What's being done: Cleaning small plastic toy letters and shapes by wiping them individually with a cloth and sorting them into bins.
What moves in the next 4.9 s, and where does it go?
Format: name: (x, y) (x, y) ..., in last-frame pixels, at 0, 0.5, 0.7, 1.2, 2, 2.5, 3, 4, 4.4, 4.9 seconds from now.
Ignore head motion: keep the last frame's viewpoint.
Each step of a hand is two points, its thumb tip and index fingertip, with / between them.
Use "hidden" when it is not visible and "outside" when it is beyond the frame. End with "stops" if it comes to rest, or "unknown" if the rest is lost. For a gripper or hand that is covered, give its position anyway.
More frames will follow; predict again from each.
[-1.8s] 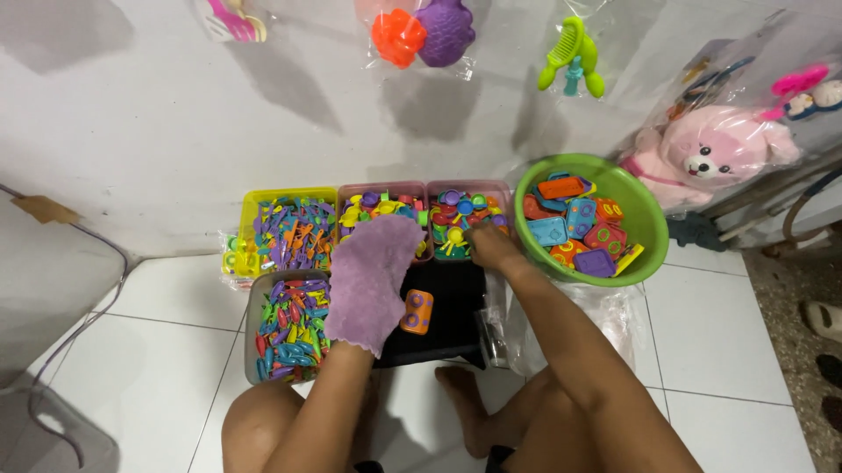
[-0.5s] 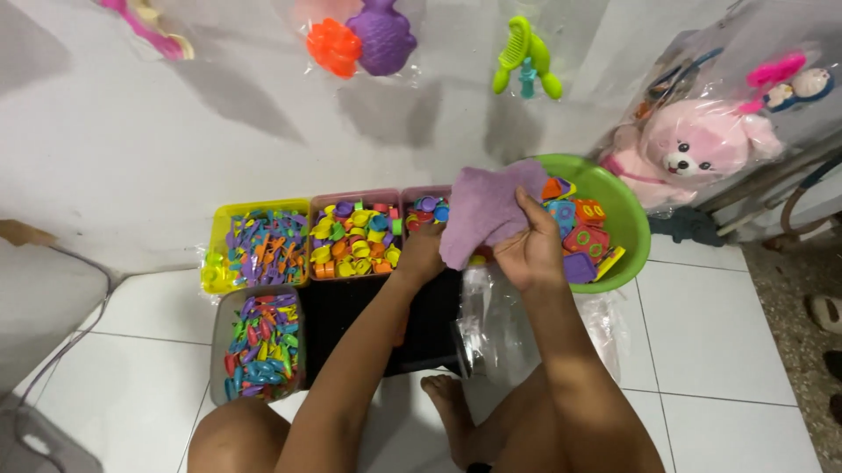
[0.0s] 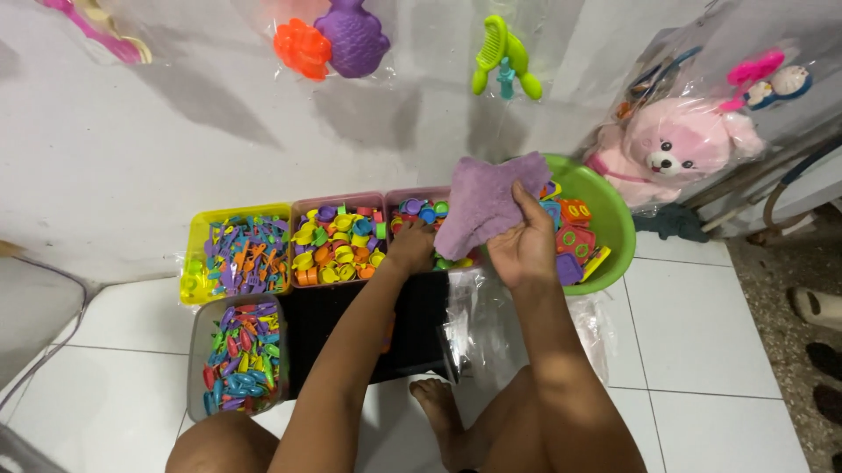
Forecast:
purple cleaning cloth: (487, 201) (497, 200) (498, 196) (469, 189) (352, 265) (393, 231) (378, 258) (355, 272) (393, 248) (396, 252)
green toy frying pan: hidden hidden hidden (428, 222) (329, 241) (318, 231) hidden hidden (342, 248) (351, 246)
left hand: (432, 255)/(435, 241) (441, 247)/(441, 241) (439, 238)/(440, 233) (440, 237)/(421, 194) (344, 252)/(323, 223) (310, 240)/(311, 221) (346, 258)/(348, 242) (332, 275)/(337, 267) (349, 269)/(349, 267) (352, 279)/(358, 267)
right hand: (519, 179)/(509, 177) (526, 177)/(517, 176) (528, 175)/(518, 173) (471, 194)/(466, 206) (357, 244)/(349, 259) (424, 204)/(410, 202) (366, 262)/(370, 265) (362, 268)/(354, 267) (390, 252)/(392, 236) (381, 255)/(390, 236)

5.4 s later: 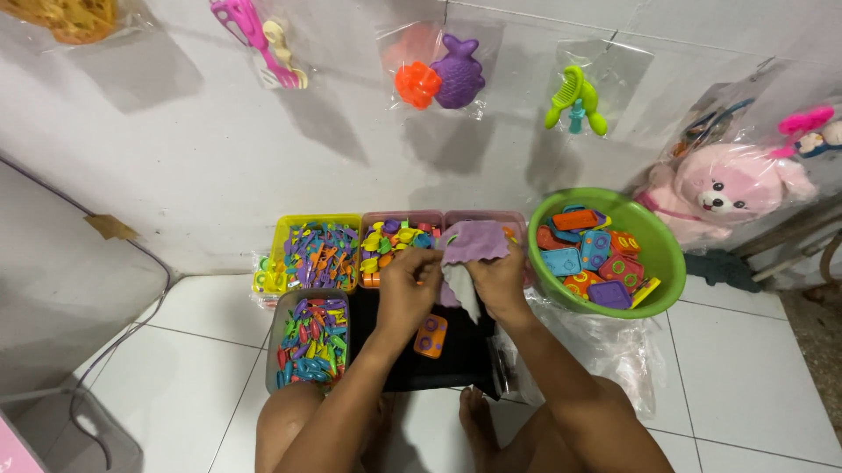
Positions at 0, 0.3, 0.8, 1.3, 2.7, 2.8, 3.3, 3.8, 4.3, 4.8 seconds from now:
purple cleaning cloth: (470, 254) (465, 249) (471, 243) (468, 256) (449, 254) (451, 252) (457, 267) (457, 256) (466, 258) (462, 262)
green toy frying pan: (450, 242) (448, 245) (441, 238) (451, 250) (428, 238) (429, 242) (437, 265) (438, 267) (438, 269) (436, 259)
left hand: (442, 270)/(444, 259) (444, 274)/(447, 266) (439, 263)/(440, 256) (442, 265)/(435, 261) (434, 249)/(430, 238) (439, 255)/(430, 234) (443, 275)/(458, 243) (435, 275)/(440, 233) (448, 277)/(439, 224) (442, 282)/(448, 228)
right hand: (457, 253)/(468, 235) (468, 251)/(459, 256) (469, 258)/(462, 258) (462, 264)/(454, 249) (449, 285)/(446, 251) (446, 288)/(442, 258) (459, 266)/(453, 249) (445, 277)/(451, 256) (457, 257)/(460, 251) (443, 259)/(455, 248)

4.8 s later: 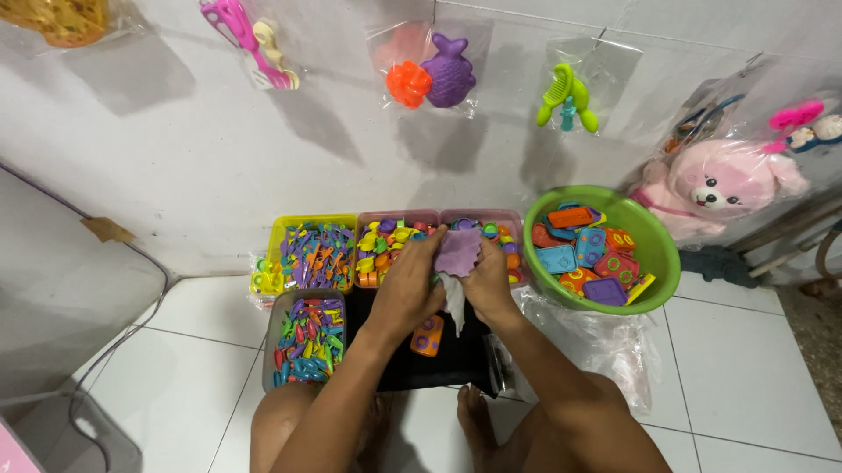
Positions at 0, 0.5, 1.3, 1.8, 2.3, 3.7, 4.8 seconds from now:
purple cleaning cloth: (458, 260) (457, 250) (461, 257) (456, 262) (463, 257) (495, 243) (517, 245)
green toy frying pan: (431, 257) (428, 248) (433, 266) (432, 251) (435, 246) (419, 300) (400, 326)
left hand: (438, 280)/(443, 226) (437, 265)/(438, 235) (449, 278)/(444, 245) (444, 269)/(442, 239) (443, 265)/(436, 235) (410, 299)/(413, 293) (416, 259)/(415, 254)
right hand: (438, 257)/(451, 247) (446, 253)/(454, 232) (448, 255)/(453, 242) (450, 260)/(457, 242) (451, 256)/(458, 234) (522, 227)/(509, 219) (542, 225)/(531, 213)

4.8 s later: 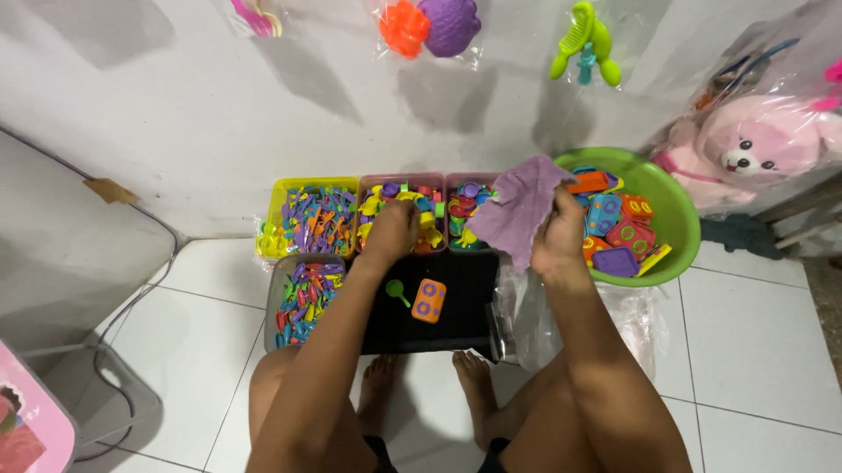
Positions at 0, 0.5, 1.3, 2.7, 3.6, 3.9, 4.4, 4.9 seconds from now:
purple cleaning cloth: (518, 208) (454, 214) (459, 204) (467, 198) (458, 201) stops
left hand: (413, 221)/(413, 217) (415, 204)/(423, 195) (435, 219)/(426, 185) (435, 218)/(436, 184) (433, 217)/(434, 188) (436, 218)/(435, 187) (435, 221)/(436, 188) (439, 221)/(430, 181)
right hand: (545, 185)/(535, 173) (437, 225)/(444, 208) (440, 212)/(454, 186) (452, 199)/(464, 185) (451, 205)/(455, 191) (446, 205)/(452, 192) (441, 209)/(450, 193) (442, 203)/(454, 188)

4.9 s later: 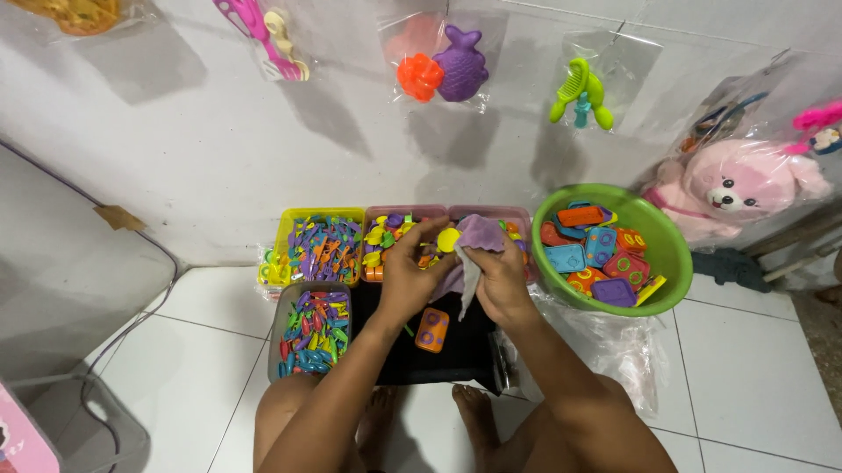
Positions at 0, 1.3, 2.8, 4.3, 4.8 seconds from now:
purple cleaning cloth: (475, 247) (471, 250) (455, 231) (448, 239) (453, 248)
left hand: (458, 262)/(450, 224) (451, 267)/(457, 234) (439, 247)/(428, 211) (431, 240)/(430, 233) (436, 241)/(441, 237)
right hand: (461, 244)/(472, 230) (463, 243)/(465, 230) (461, 256)/(456, 245) (445, 253)/(447, 271) (440, 258)/(448, 244)

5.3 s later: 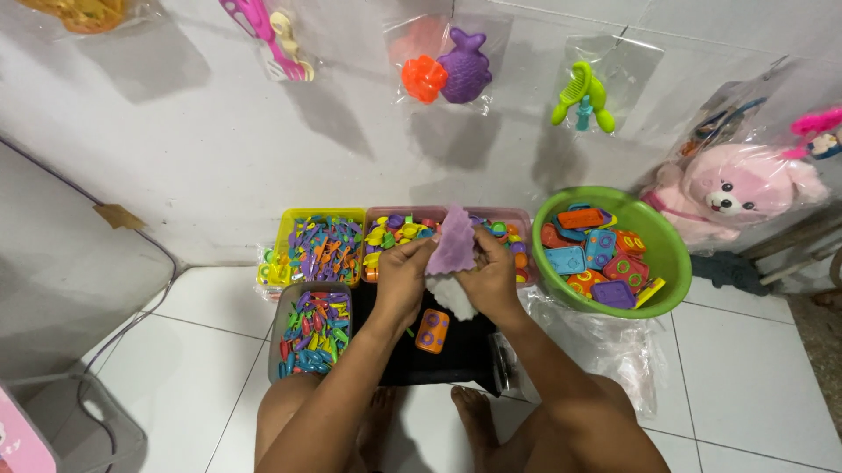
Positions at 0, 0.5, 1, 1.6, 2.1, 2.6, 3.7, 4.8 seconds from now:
purple cleaning cloth: (453, 252) (451, 256) (457, 256) (460, 251) (461, 242) (453, 238) (466, 253) (485, 239)
yellow toy cup: hidden hidden hidden hidden (438, 236) (435, 229) (444, 256) (428, 323)
left hand: (437, 239)/(442, 236) (438, 239)/(441, 234) (443, 243)/(447, 237) (443, 240)/(444, 236) (434, 233)/(433, 230) (435, 243)/(435, 221) (441, 266)/(446, 246) (427, 252)/(445, 237)
right hand: (439, 260)/(448, 240) (442, 261)/(451, 239) (446, 259)/(453, 238) (449, 252)/(456, 231) (465, 244)/(459, 231) (439, 272)/(447, 259) (479, 250)/(474, 243) (523, 229)/(510, 221)

